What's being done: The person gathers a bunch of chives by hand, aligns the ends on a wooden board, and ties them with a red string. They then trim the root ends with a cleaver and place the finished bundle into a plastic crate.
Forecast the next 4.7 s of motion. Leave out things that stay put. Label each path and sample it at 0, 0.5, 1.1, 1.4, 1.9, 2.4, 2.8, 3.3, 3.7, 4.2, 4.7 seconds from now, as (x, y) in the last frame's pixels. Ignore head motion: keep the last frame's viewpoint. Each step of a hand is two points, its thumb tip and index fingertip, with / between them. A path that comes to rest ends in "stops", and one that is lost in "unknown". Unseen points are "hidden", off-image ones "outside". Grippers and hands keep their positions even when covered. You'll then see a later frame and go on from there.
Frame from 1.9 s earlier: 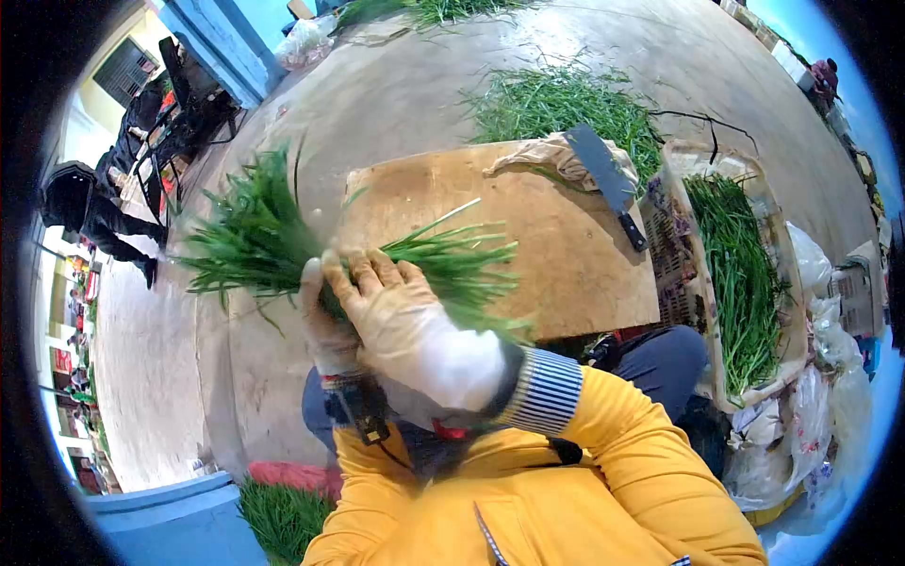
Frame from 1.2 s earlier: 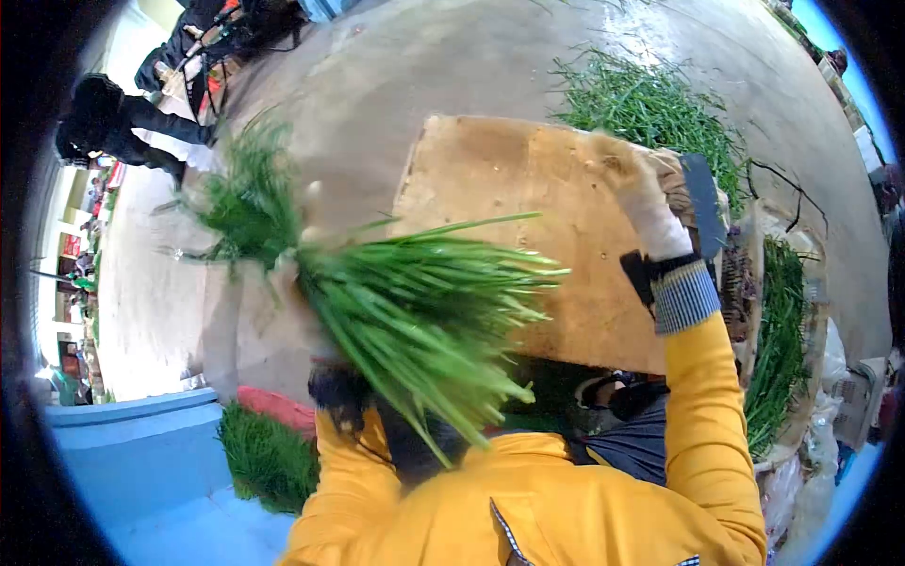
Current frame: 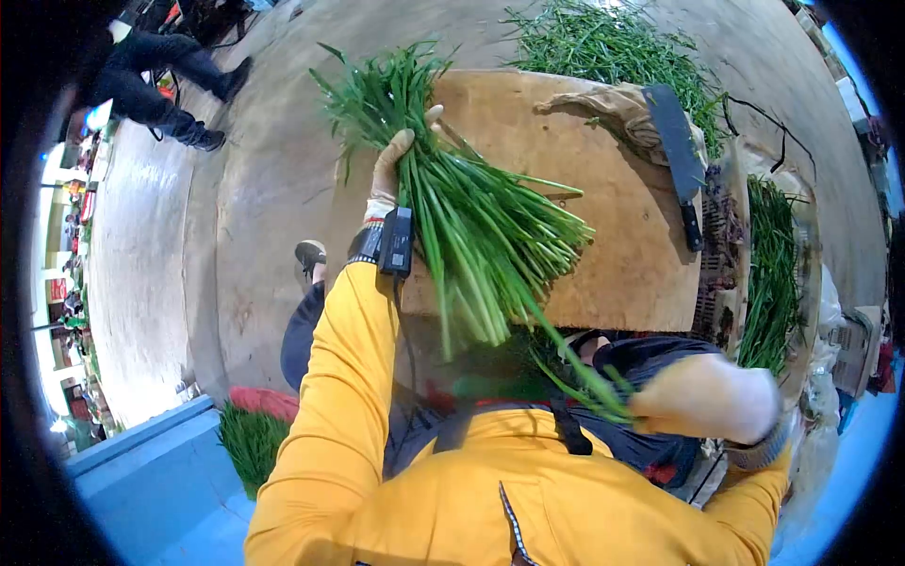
bunch of green chives: (450, 195) (451, 194) (403, 214) (403, 214) (403, 214) (403, 214) (403, 214) (403, 214) (430, 202) (475, 192) (485, 183)
left hand: (410, 129)/(437, 109) (416, 126)/(447, 111) (333, 156)/(291, 139) (320, 156)/(282, 118) (523, 216)/(542, 178) (526, 215)/(546, 175) (527, 216)/(543, 172) (352, 226)/(312, 208) (452, 222)/(401, 190) (423, 217)/(359, 186) (497, 225)/(508, 176)
right hand: (649, 423)/(649, 410) (655, 207)/(628, 187) (584, 228)/(588, 233) (554, 237)/(561, 239) (561, 357)/(564, 355) (508, 305)/(519, 262) (552, 375)/(549, 369) (594, 142)/(599, 130) (506, 278)/(519, 208) (578, 256)/(607, 204) (567, 249)/(565, 215)

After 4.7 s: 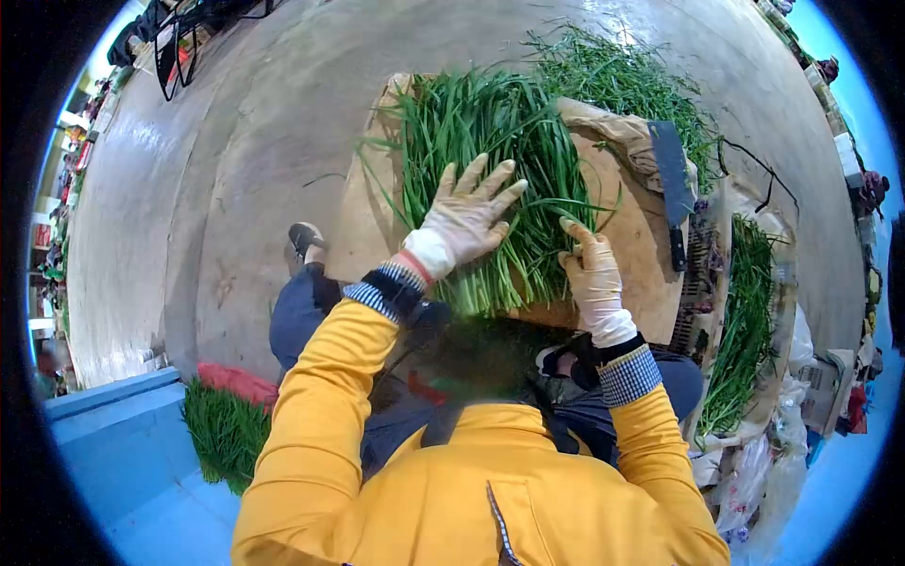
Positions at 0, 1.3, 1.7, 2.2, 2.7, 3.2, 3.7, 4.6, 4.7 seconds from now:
left hand: (506, 223)/(524, 179) (480, 226)/(492, 179) (488, 206)/(503, 160) (545, 214)/(572, 184) (544, 214)/(571, 185) (517, 219)/(555, 174) (522, 184)/(553, 154) (532, 203)/(548, 174) (533, 205)/(551, 175)
right hand: (567, 253)/(569, 222) (543, 266)/(548, 256) (557, 257)/(557, 252) (567, 327)/(554, 320) (636, 172)/(623, 149) (554, 246)/(553, 225) (568, 236)/(558, 224) (595, 199)/(583, 183) (539, 270)/(525, 249)

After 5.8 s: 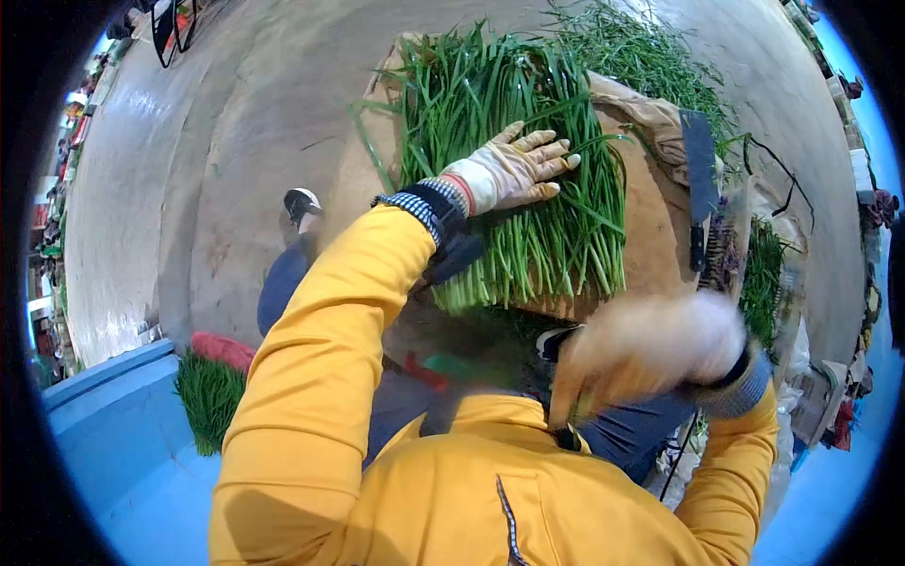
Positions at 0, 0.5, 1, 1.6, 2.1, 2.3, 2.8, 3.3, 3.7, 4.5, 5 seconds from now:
right hand: (591, 408)/(556, 400) (496, 276)/(490, 260) (594, 250)/(567, 210) (588, 285)/(584, 274) (608, 322)/(604, 312) (625, 387)/(616, 383) (569, 238)/(573, 225) (720, 136)/(712, 129) (533, 255)/(547, 238) (585, 231)/(587, 224) (602, 229)/(597, 223)

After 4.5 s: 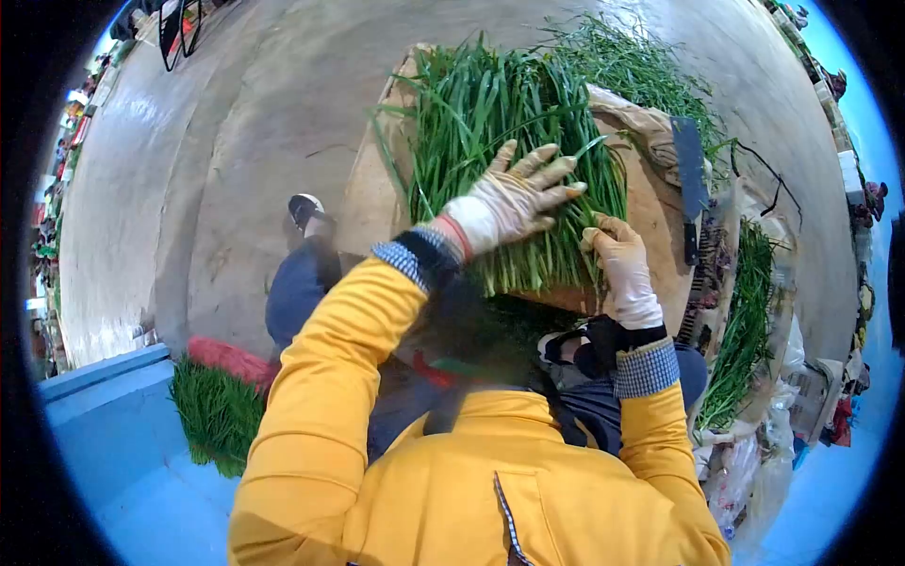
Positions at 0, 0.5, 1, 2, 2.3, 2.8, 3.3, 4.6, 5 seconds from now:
left hand: (548, 219)/(581, 183) (508, 215)/(534, 180) (553, 214)/(576, 189) (425, 203)/(406, 139) (486, 212)/(513, 184) (486, 213)/(511, 187) (388, 169)/(378, 130) (436, 222)/(411, 169) (463, 175)/(402, 113)
right hand: (589, 224)/(589, 219) (604, 223)/(599, 218) (572, 291)/(564, 289) (501, 252)/(503, 249) (500, 269)/(504, 263) (434, 271)/(436, 265) (516, 208)/(516, 191) (471, 435)/(472, 418) (526, 189)/(516, 168)

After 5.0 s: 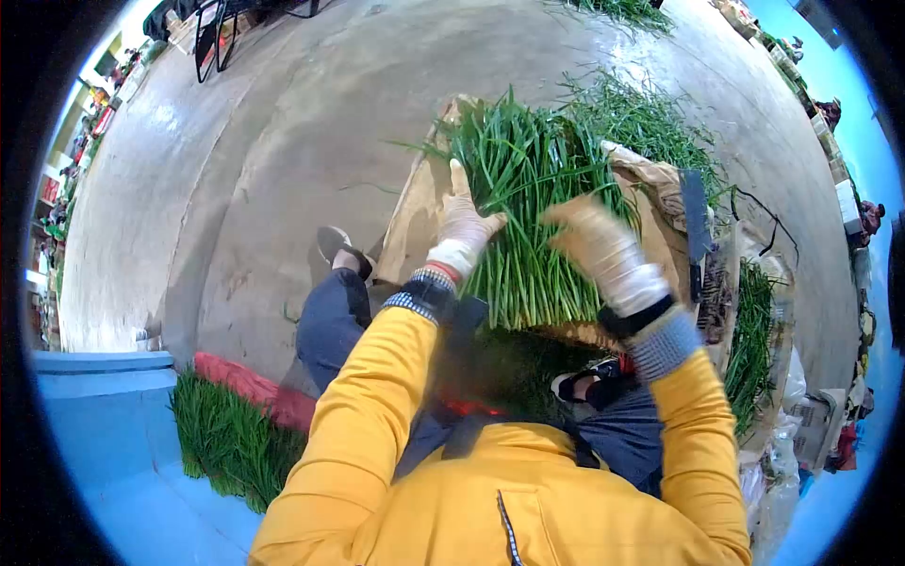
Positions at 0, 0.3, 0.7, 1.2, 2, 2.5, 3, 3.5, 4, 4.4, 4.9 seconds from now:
bunch of green chives: (540, 212) (540, 212) (540, 212) (540, 212) (540, 212) (542, 221) (552, 215) (607, 223) (596, 237) stops
left hand: (503, 219)/(452, 157) (481, 213)/(435, 171) (471, 209)/(434, 175) (488, 214)/(425, 171) (536, 208)/(500, 189) (506, 200)/(449, 177) (538, 205)/(488, 198) (598, 227)/(582, 221) (620, 237)/(607, 175) (588, 258)/(614, 221) (634, 228)/(665, 222)
right hand: (562, 232)/(555, 214) (552, 209)/(557, 183) (525, 188)/(518, 172) (585, 157)/(578, 139) (561, 249)/(579, 221) (603, 254)/(629, 231) (613, 206)/(597, 214) (687, 219)/(644, 221) (659, 258)/(676, 242) (697, 263)/(691, 253) (654, 280)/(657, 273)

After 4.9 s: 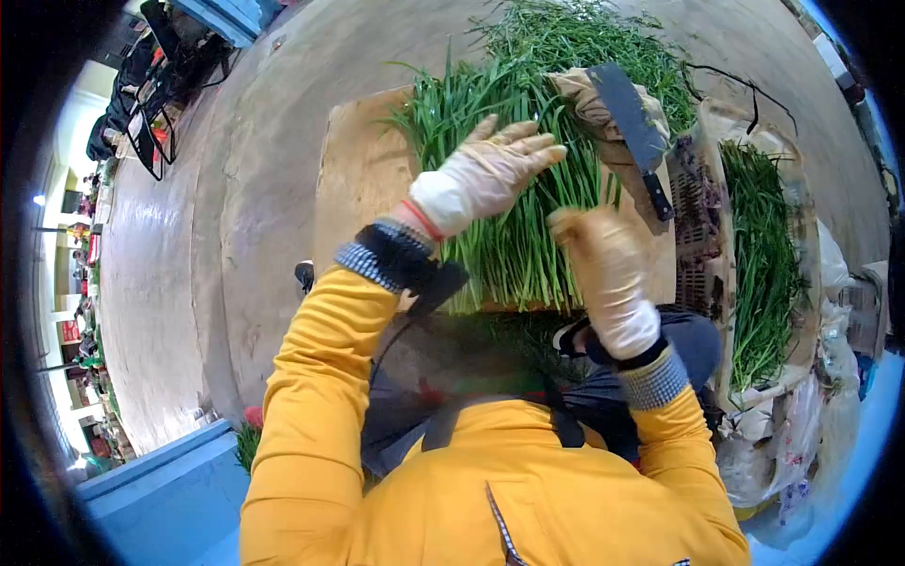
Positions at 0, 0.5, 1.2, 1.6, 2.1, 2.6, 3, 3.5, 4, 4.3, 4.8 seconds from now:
red string: hidden hidden hidden hidden hidden hidden (689, 320) (730, 358) (343, 234) (364, 254) (371, 248)
left hand: (524, 169)/(562, 146) (523, 227)/(545, 193) (523, 233)/(546, 199) (528, 233)/(548, 198) (512, 234)/(529, 198) (522, 235)/(535, 199) (523, 227)/(547, 196) (763, 385)/(775, 320) (292, 230)/(310, 222) (295, 272)/(303, 274) (366, 232)/(341, 201)
right hand: (562, 226)/(564, 216) (515, 269)/(528, 273) (674, 311)/(660, 291) (713, 321)/(704, 313) (654, 296)/(667, 289) (656, 310)/(659, 309) (682, 328)/(686, 323) (751, 353)/(765, 339) (380, 220)/(383, 217) (391, 238)/(394, 241) (563, 213)/(559, 193)

